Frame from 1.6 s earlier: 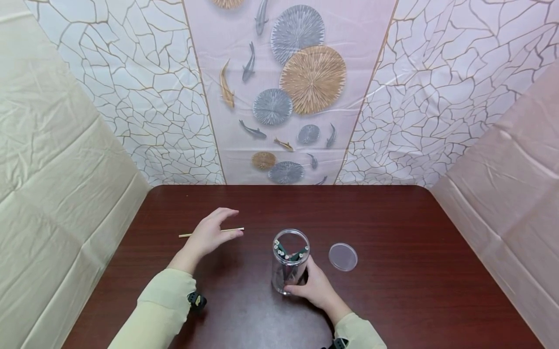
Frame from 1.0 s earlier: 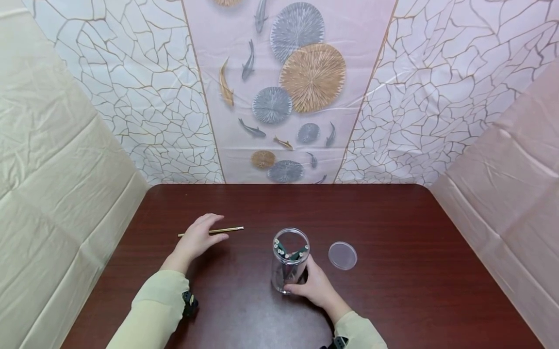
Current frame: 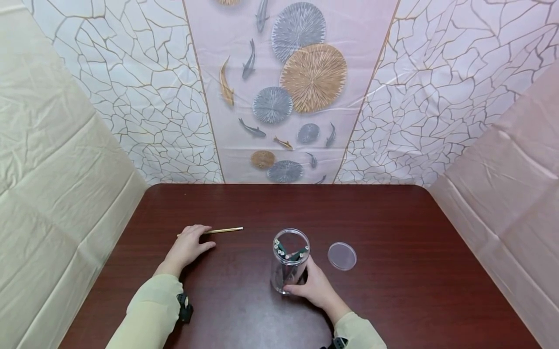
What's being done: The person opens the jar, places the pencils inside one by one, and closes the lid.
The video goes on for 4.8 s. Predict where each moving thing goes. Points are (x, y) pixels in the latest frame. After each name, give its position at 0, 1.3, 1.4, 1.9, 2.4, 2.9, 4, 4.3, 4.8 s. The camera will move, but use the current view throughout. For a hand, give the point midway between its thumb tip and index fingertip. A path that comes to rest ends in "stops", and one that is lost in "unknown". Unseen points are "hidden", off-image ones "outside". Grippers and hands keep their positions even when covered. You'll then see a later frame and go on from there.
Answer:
yellow pencil: (211, 232) (217, 233) (218, 231) (232, 219) (243, 209) (251, 203) (251, 211) (252, 215) (261, 220)
left hand: (220, 234) (221, 235) (221, 233) (228, 223) (236, 215) (240, 206) (233, 188) (237, 190) (250, 189)

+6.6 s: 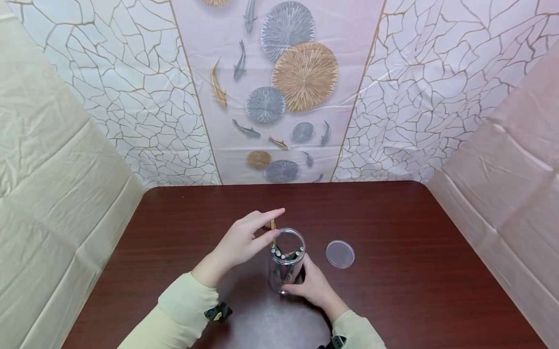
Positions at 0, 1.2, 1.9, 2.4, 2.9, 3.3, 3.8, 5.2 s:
left hand: (286, 221) (284, 231) (276, 231) (271, 234) (271, 240) (279, 245) (292, 252) (292, 251)

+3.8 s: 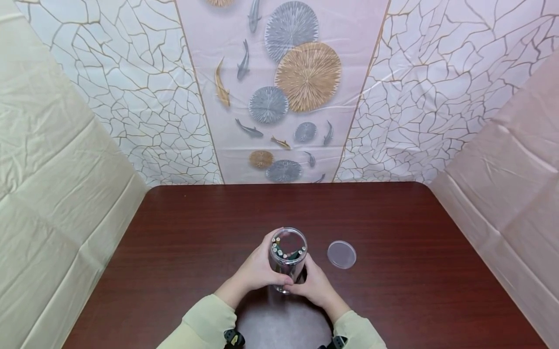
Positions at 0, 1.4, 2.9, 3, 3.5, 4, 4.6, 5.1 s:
round translucent plastic lid: (341, 254) (341, 254) (339, 254) (339, 254) (337, 255) (331, 246) (322, 232) (304, 235)
right hand: (294, 268) (291, 266) (331, 251) (332, 251) (336, 249) (329, 242) (318, 227) (299, 231)

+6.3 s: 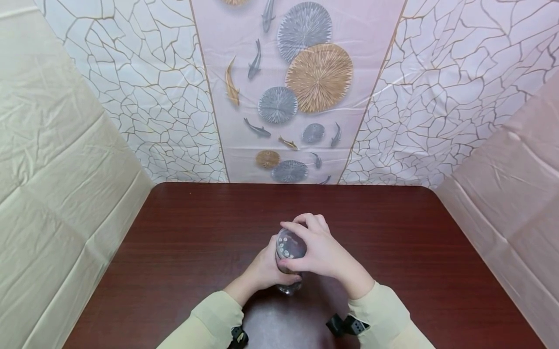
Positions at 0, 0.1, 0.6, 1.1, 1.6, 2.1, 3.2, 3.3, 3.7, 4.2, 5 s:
left hand: (300, 253) (300, 253) (304, 261) (305, 265) (305, 268) (311, 260) (304, 249) (306, 248) (307, 253) stops
right hand: (286, 243) (286, 243) (288, 254) (290, 269) (285, 270) (285, 253) (283, 248) (283, 247) (282, 248) (282, 250) (291, 248)

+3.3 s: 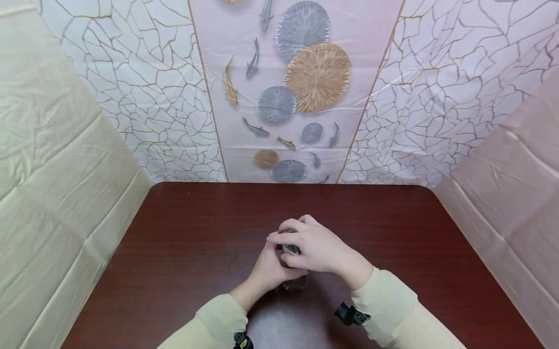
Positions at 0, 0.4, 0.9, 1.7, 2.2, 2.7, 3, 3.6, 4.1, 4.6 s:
right hand: (282, 247) (281, 248) (280, 249) (290, 247) (294, 236) (291, 252) (287, 246) (288, 244) (300, 236) (293, 230)

